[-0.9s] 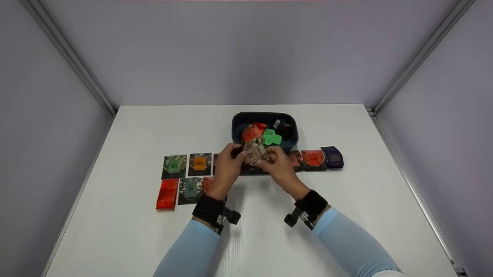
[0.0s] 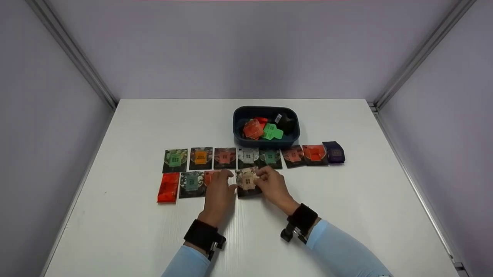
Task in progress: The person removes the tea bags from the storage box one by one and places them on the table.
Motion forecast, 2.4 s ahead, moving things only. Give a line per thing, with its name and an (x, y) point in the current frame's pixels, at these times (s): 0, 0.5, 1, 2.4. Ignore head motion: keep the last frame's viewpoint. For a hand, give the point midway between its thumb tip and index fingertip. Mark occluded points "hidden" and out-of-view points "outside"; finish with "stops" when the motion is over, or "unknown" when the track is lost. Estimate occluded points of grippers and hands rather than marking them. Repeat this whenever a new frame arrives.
beige patterned tea bag: (248, 182) (241, 179) stops
left hand: (233, 181) (245, 188) (246, 187) (247, 132)
right hand: (253, 177) (248, 179) (245, 179) (258, 132)

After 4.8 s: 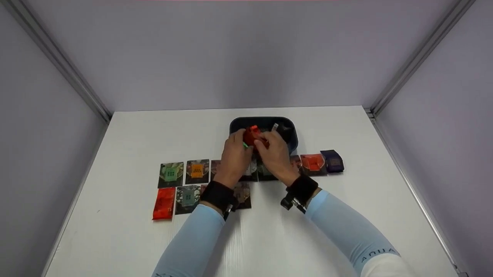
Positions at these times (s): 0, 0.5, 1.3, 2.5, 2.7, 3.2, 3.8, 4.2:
red and black square tea bag: (253, 138) (258, 164) (262, 179) (263, 195) stops
left hand: (246, 138) (251, 162) (251, 177) (251, 195) (250, 196) (250, 195) (252, 161) (251, 145)
right hand: (254, 140) (263, 156) (269, 178) (268, 194) (268, 195) (269, 191) (265, 163) (260, 148)

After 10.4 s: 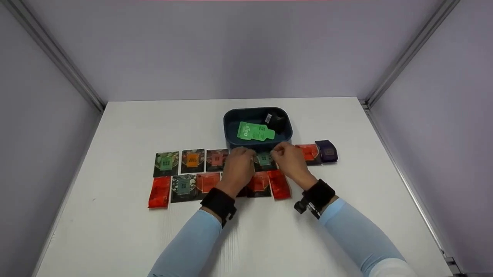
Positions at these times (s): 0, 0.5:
left hand: (252, 156) (251, 134)
right hand: (272, 152) (256, 130)

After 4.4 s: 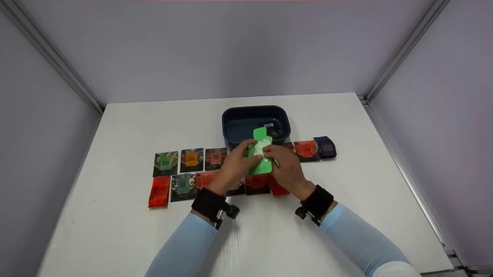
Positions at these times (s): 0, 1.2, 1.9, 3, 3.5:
green bottle-shaped sachet: (260, 152) (298, 170) (297, 182) (289, 185) (289, 185)
left hand: (257, 147) (280, 175) (281, 186) (248, 139) (245, 133)
right hand: (266, 155) (303, 170) (302, 182) (263, 147) (254, 133)

